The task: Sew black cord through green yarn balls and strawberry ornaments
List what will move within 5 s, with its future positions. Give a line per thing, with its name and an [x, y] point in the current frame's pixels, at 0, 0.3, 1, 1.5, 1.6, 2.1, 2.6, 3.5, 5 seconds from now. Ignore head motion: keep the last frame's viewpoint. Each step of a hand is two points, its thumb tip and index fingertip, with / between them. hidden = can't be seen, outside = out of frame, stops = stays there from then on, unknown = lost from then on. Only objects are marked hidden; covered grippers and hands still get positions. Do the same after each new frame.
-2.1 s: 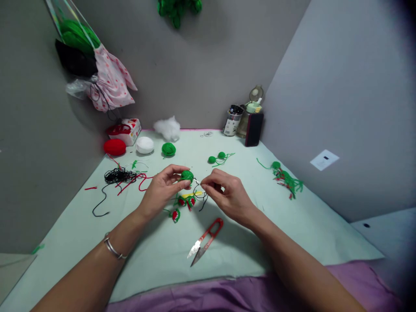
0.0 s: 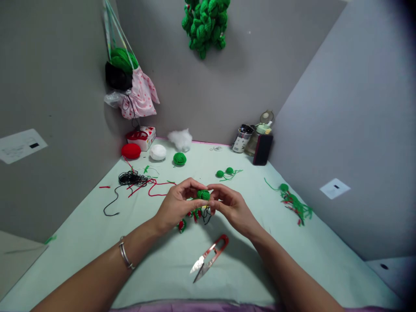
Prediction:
green crocheted ball with black stitch: [203, 195] [205, 197] [204, 206] [203, 214] [202, 213] [203, 209] [215, 218] [205, 195] [202, 193]
black cord threaded on a needle: [207, 215] [206, 216] [212, 210] [206, 219] [207, 219] [208, 218] [223, 205] [222, 192] [208, 189]
left hand: [209, 202]/[205, 192] [211, 204]/[208, 194] [208, 211]/[209, 203] [205, 221]/[207, 214] [205, 221]/[207, 214] [207, 214]/[207, 208] [218, 218]/[221, 209] [206, 193]/[201, 194] [204, 192]/[203, 188]
right hand: [208, 201]/[206, 191] [208, 204]/[206, 190] [215, 192]/[213, 188] [211, 212]/[208, 214] [209, 213]/[207, 213] [206, 206]/[205, 208] [237, 175]/[238, 178] [235, 175]/[234, 174] [213, 193]/[210, 189]

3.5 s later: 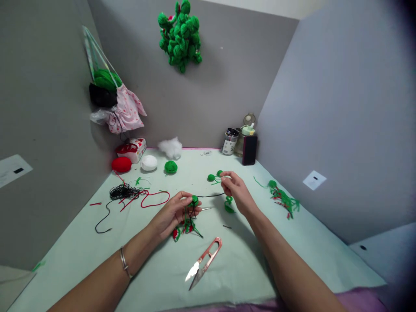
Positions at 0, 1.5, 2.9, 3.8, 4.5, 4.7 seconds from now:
green crocheted ball with black stitch: [194, 200] [192, 199] [196, 207] [199, 202] [168, 186] [178, 192]
black cord threaded on a needle: [211, 196] [197, 194] [190, 212] [190, 206] [197, 182] [201, 191]
left hand: [194, 199]/[190, 200] [192, 197]/[192, 194] [188, 209]/[188, 211] [195, 201]/[196, 196] [176, 187]/[170, 184] [184, 195]/[181, 188]
right hand: [221, 178]/[221, 177] [202, 197]/[199, 194] [195, 210]/[201, 209] [194, 208]/[198, 205] [223, 179]/[226, 185] [223, 180]/[223, 177]

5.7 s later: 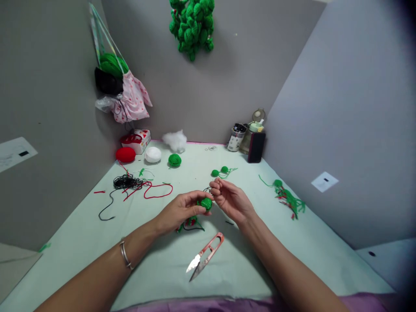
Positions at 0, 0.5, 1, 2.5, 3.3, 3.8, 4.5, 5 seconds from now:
green crocheted ball with black stitch: [205, 204] [204, 201] [189, 186] [195, 198] [194, 199] [178, 198] [124, 201] [124, 201]
black cord threaded on a needle: [207, 189] [207, 190] [209, 189] [213, 185] [211, 186] [206, 190] [195, 186] [209, 175]
red-handled thread snips: [205, 255] [205, 255] [205, 255] [207, 193] [212, 201] [219, 259] stops
left hand: [208, 209]/[214, 200] [205, 205]/[208, 199] [191, 188]/[192, 182] [197, 203]/[203, 188] [196, 205]/[203, 186] [184, 182]/[193, 182] [159, 161]/[161, 168] [166, 167]/[165, 175]
right hand: [217, 179]/[221, 186] [211, 182]/[213, 186] [212, 222]/[209, 219] [209, 195]/[204, 198] [212, 204]/[207, 202] [223, 187]/[219, 190] [218, 185]/[215, 188] [255, 160]/[260, 164]

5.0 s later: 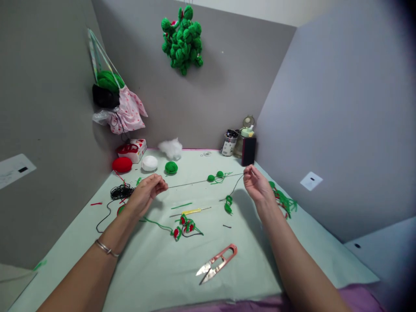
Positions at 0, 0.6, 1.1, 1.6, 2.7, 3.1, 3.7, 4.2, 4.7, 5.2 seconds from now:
black cord threaded on a needle: [205, 181] [196, 205] [199, 201] [207, 198] [196, 212] [197, 211] [199, 211] [200, 210] [200, 208] [201, 204]
left hand: [163, 176]/[162, 183] [188, 190]/[194, 193] [186, 190]/[181, 197] [195, 206]/[194, 210] [193, 202]/[197, 201] [194, 203]/[188, 205] [190, 196]/[191, 200] [193, 202]/[189, 204] [191, 199]/[184, 199] [180, 187]/[172, 187]
right hand: [247, 164]/[252, 168] [194, 199]/[196, 204] [200, 197]/[200, 204] [211, 185]/[210, 189] [196, 202]/[191, 205] [198, 199]/[195, 202] [199, 199]/[196, 203] [200, 197]/[198, 202] [200, 196]/[199, 201] [200, 199]/[199, 205]

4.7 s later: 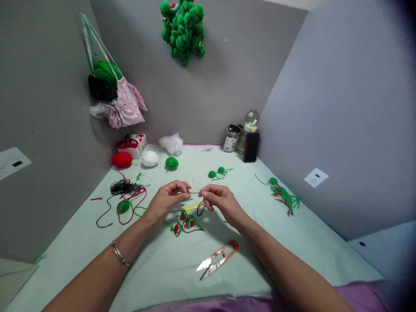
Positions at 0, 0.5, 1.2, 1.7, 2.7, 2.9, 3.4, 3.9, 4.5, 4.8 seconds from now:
green crocheted ball: [212, 174] [212, 174] [212, 174] [212, 174] [212, 174] [212, 174] [212, 174] [211, 173] [191, 191] [187, 187]
black cord threaded on a needle: [201, 205] [201, 201] [202, 192] [200, 209] [203, 199] [208, 189] [216, 178] [203, 205] [195, 213] [203, 206]
left hand: [191, 195]/[185, 195] [180, 183]/[172, 183] [182, 183]/[181, 190] [195, 199]/[199, 201] [182, 185]/[177, 180] [180, 185]/[178, 181] [171, 176]/[168, 180] [190, 193]/[191, 195] [189, 186]/[192, 190] [186, 183]/[185, 187]
right hand: [201, 192]/[200, 197] [200, 195]/[199, 201] [203, 191]/[202, 196] [198, 196]/[195, 202] [204, 191]/[203, 197] [227, 172]/[223, 172] [254, 163]/[253, 159] [210, 173]/[211, 173] [194, 195]/[189, 187] [208, 188]/[200, 172]

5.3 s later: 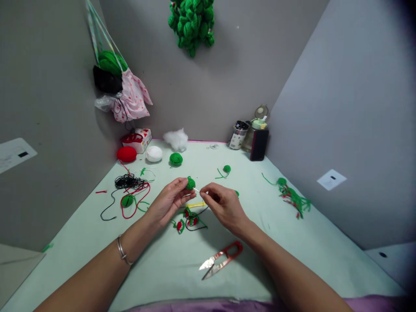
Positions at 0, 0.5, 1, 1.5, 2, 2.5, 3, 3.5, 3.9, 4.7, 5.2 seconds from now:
green crocheted ball: [190, 184] [193, 188] [190, 184] [194, 186] [195, 189] [193, 189] [194, 191] [195, 192] [194, 192] [196, 197] [180, 187]
black cord threaded on a needle: [203, 211] [202, 209] [202, 207] [201, 210] [200, 212] [199, 213] [199, 212] [199, 213] [201, 210] [207, 188] [219, 179]
left hand: [189, 180]/[187, 184] [197, 189]/[190, 186] [193, 185]/[187, 183] [198, 190]/[190, 186] [200, 195]/[189, 188] [199, 194]/[187, 188] [202, 197]/[188, 190] [201, 198]/[191, 192] [201, 199]/[192, 193] [197, 201]/[195, 199] [180, 190]/[180, 187]
right hand: [203, 194]/[201, 198] [200, 192]/[201, 198] [200, 191]/[196, 192] [200, 191]/[200, 194] [198, 196]/[202, 200] [198, 198]/[198, 196] [198, 198]/[201, 190] [199, 195]/[199, 190] [203, 191]/[200, 187] [216, 182]/[215, 187] [262, 155]/[269, 164]

